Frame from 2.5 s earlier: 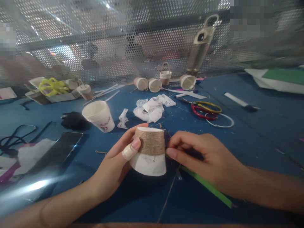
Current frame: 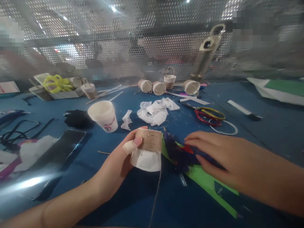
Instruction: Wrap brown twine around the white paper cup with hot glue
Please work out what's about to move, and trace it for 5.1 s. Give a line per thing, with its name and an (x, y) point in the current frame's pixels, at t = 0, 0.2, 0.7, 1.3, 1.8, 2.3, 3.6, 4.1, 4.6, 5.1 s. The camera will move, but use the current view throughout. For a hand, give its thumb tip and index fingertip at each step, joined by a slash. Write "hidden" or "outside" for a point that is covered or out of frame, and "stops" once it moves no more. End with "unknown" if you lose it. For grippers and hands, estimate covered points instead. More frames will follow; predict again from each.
blue hot glue gun: (181, 156) (180, 156) (184, 152) (230, 161) (228, 175) (233, 179) (237, 186) (236, 186) (236, 184) (237, 184)
brown twine strand: (157, 191) (156, 188) (156, 190) (150, 192) (153, 196) (156, 196) (158, 200) (158, 199) (151, 197) (148, 195)
left hand: (141, 132)/(149, 129) (142, 130)/(153, 130) (142, 133)/(156, 134) (139, 132)/(153, 134) (142, 135)/(155, 136) (145, 135)/(151, 133) (152, 141)/(148, 134) (156, 145)/(147, 131) (143, 136)/(147, 128) (143, 134)/(150, 130)
right hand: (197, 153)/(186, 149) (198, 160)/(183, 149) (196, 161)/(193, 153) (201, 158)/(209, 167) (199, 165)/(219, 178) (201, 169)/(226, 181) (202, 171)/(228, 186) (201, 173)/(226, 187) (200, 168)/(229, 185) (201, 167)/(229, 185)

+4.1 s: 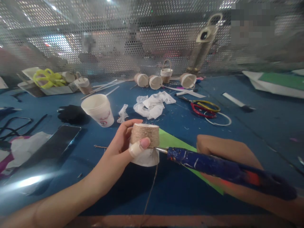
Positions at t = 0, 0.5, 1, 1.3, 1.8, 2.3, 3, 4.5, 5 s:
twine-wrapped white paper cup: (145, 145) (143, 144) (143, 144) (143, 144) (144, 145) (141, 140) (140, 140) (150, 148) (152, 150)
blue hot glue gun: (226, 170) (226, 167) (227, 167) (228, 168) (230, 170) (189, 148) (175, 138) stops
brown twine strand: (152, 186) (145, 185) (143, 184) (140, 183) (140, 184) (137, 184) (144, 184) (186, 181) (186, 181)
left hand: (150, 135)/(142, 123) (137, 127)/(142, 120) (137, 125)/(145, 122) (139, 127)/(148, 125) (142, 127)/(153, 127) (136, 123)/(149, 125) (135, 125)/(138, 117) (149, 132)/(148, 123) (148, 132)/(150, 124)
right hand: (194, 161)/(217, 172) (194, 156)/(220, 169) (194, 155)/(220, 170) (195, 156)/(220, 172) (196, 157)/(222, 172) (180, 157)/(180, 134) outside/(174, 211) (175, 147)/(176, 158) (174, 149)/(173, 155)

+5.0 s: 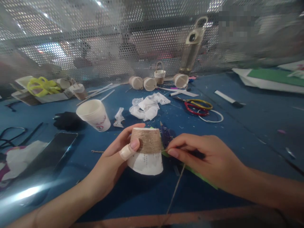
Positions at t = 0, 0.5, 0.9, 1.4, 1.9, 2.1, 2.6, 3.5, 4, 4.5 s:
twine-wrapped white paper cup: (146, 151) (147, 153) (148, 154) (149, 156) (149, 159) (148, 159) (148, 161) (148, 162) (145, 158) (146, 160)
brown twine strand: (180, 179) (181, 181) (181, 183) (181, 183) (181, 185) (180, 185) (179, 187) (178, 188) stops
left hand: (141, 135)/(144, 126) (140, 136)/(145, 128) (142, 136)/(147, 129) (143, 137)/(150, 130) (142, 138)/(153, 133) (139, 138)/(153, 134) (153, 151)/(154, 135) (152, 152)/(153, 137) (151, 145)/(151, 134) (146, 149)/(151, 135)
right hand: (168, 149)/(167, 155) (168, 150)/(169, 160) (168, 151)/(172, 163) (167, 153)/(174, 164) (167, 155)/(173, 166) (166, 158)/(173, 168) (164, 161)/(169, 168) (165, 164)/(169, 171) (164, 161)/(169, 166) (166, 163)/(169, 168)

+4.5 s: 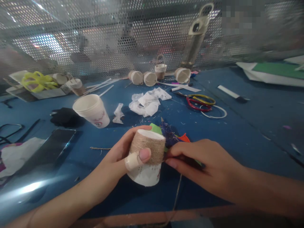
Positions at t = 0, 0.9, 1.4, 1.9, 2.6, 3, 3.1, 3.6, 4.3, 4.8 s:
twine-wrapped white paper cup: (146, 157) (147, 157) (145, 155) (145, 155) (145, 156) (145, 155) (144, 154) (145, 155) (142, 152) (135, 145)
brown twine strand: (180, 184) (187, 185) (187, 184) (187, 185) (185, 186) (185, 187) (185, 187) (185, 187) (187, 184) (156, 179)
left hand: (146, 145)/(152, 131) (151, 145)/(153, 131) (149, 141)/(150, 128) (150, 142)/(151, 129) (148, 144)/(151, 130) (150, 144)/(151, 130) (151, 143)/(150, 129) (152, 143)/(150, 129) (147, 136)/(145, 126) (135, 129)/(138, 121)
right hand: (167, 160)/(170, 166) (167, 157)/(169, 165) (168, 155)/(170, 165) (167, 157)/(172, 167) (166, 160)/(172, 168) (165, 161)/(171, 168) (166, 160)/(170, 167) (167, 162)/(170, 168) (171, 155)/(171, 163) (176, 140)/(171, 143)

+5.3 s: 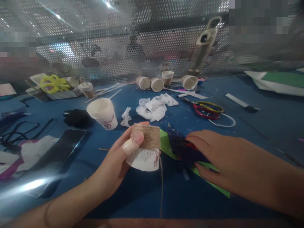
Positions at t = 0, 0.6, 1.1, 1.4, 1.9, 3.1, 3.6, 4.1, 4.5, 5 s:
twine-wrapped white paper cup: (144, 148) (142, 143) (142, 142) (143, 143) (146, 146) stops
blue hot glue gun: (184, 149) (187, 141) (228, 163) (229, 164) (232, 171) (230, 173) stops
brown twine strand: (162, 184) (159, 184) (154, 185) (155, 185) (157, 188) (162, 185) (157, 188) (155, 189) stops
left hand: (141, 129)/(149, 125) (140, 126)/(144, 121) (136, 123)/(149, 124) (142, 126)/(148, 124) (141, 128)/(145, 123) (144, 130)/(144, 120) (141, 128)/(144, 121) (140, 127)/(145, 121) stops
right hand: (197, 158)/(194, 152) (200, 142)/(194, 141) (197, 158)/(213, 165) (201, 159)/(218, 167) (200, 161)/(221, 167) (203, 161)/(221, 171) (203, 162)/(221, 169) (203, 163)/(220, 170) (201, 162)/(220, 169) (202, 160)/(220, 169)

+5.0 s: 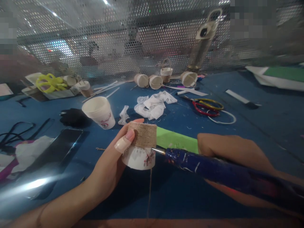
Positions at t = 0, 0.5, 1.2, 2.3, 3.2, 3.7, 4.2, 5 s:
twine-wrapped white paper cup: (141, 146) (139, 145) (139, 145) (138, 142) (138, 143) (137, 141) (142, 142) (149, 146)
blue hot glue gun: (230, 175) (231, 173) (231, 173) (188, 150) (186, 144) (174, 136) stops
brown twine strand: (150, 190) (147, 190) (148, 189) (149, 182) (148, 185) (148, 184) (154, 182) (186, 179)
left hand: (135, 125)/(143, 121) (132, 124)/(140, 122) (135, 124)/(142, 123) (131, 122)/(139, 120) (132, 123)/(141, 121) (132, 122)/(139, 120) (138, 126)/(138, 119) (146, 131)/(145, 122)
right hand: (200, 159)/(218, 168) (200, 160)/(219, 169) (198, 159)/(217, 170) (201, 155)/(191, 148) (184, 154)/(192, 143) (175, 141)/(174, 132) (177, 192)/(179, 185) (173, 147)/(182, 155)

